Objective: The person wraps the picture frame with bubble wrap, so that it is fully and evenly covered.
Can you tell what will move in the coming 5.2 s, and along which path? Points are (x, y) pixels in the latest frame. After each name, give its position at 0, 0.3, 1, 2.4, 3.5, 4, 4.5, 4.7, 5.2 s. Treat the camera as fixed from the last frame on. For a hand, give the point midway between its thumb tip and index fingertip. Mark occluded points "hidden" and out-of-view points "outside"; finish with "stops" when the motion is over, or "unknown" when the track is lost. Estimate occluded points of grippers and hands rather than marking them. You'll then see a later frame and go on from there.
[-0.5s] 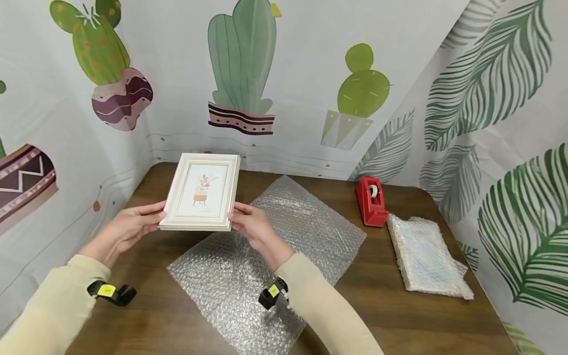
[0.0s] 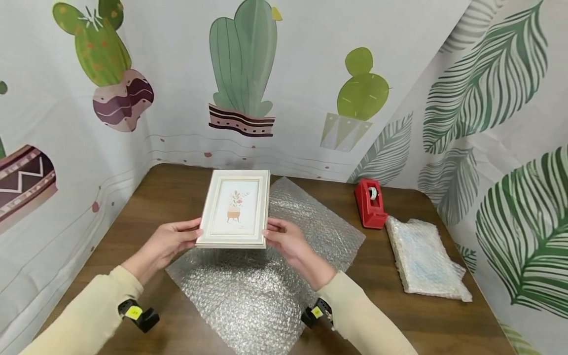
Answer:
white picture frame: (235, 208) (251, 222) (269, 240) (278, 242) stops
left hand: (206, 226) (219, 241) (238, 257) (253, 255) (252, 257) (251, 251) (254, 256) stops
right hand: (264, 227) (280, 242) (298, 264) (306, 261) (306, 263) (294, 296) (289, 327) stops

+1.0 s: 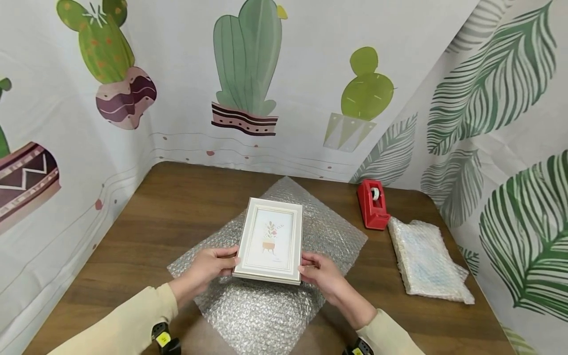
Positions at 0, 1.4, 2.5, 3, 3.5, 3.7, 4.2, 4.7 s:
left hand: (240, 256) (255, 255) (254, 257) (253, 250) (256, 255) stops
right hand: (300, 264) (308, 261) (308, 263) (296, 296) (290, 327) stops

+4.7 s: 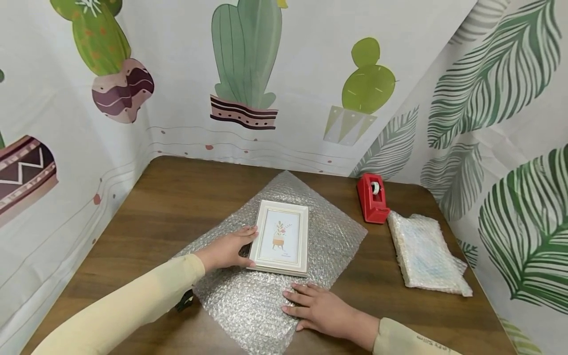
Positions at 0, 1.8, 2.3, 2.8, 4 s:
clear bubble wrap sheet: (271, 255) (280, 236) stops
right hand: (290, 320) (294, 251) (289, 250) (291, 237) (293, 238)

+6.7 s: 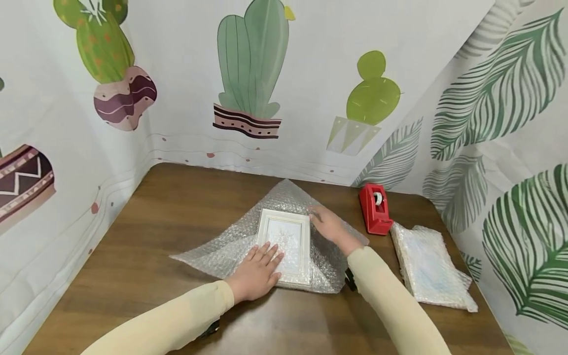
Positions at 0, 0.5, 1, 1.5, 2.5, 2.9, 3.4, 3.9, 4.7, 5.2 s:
right hand: (310, 210) (316, 198) (295, 194) (294, 192) (292, 228) (286, 233) (285, 238) (282, 244) (283, 244) (319, 223)

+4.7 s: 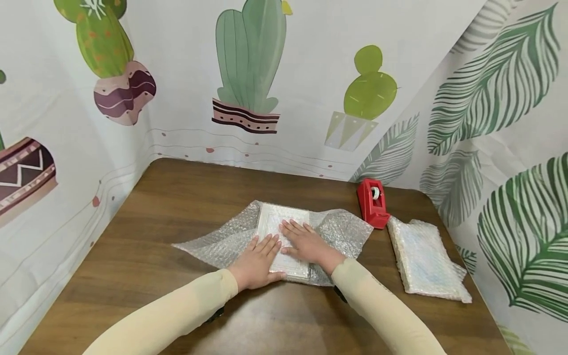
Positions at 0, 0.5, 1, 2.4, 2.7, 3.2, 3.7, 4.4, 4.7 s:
clear bubble wrap sheet: (280, 243) (280, 242) (281, 242) (281, 242) (280, 242) (280, 242) (271, 241) (268, 240) (267, 239)
right hand: (282, 238) (317, 217) (340, 221) (344, 240) (351, 230) (345, 214) (317, 209) (292, 218) (289, 221)

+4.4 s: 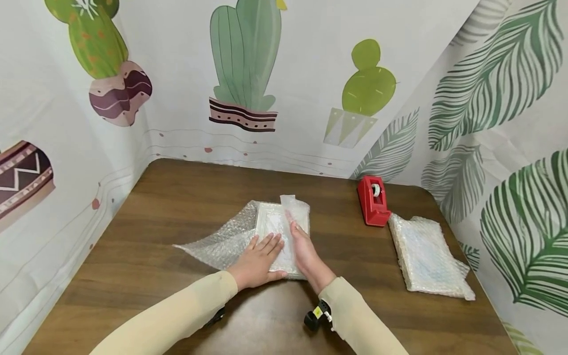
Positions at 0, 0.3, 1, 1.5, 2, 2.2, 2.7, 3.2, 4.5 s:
left hand: (285, 259) (286, 258) (283, 264) (277, 265) (275, 266) (274, 265) (286, 239) (295, 208) (291, 206)
right hand: (291, 217) (288, 221) (278, 220) (279, 235) stops

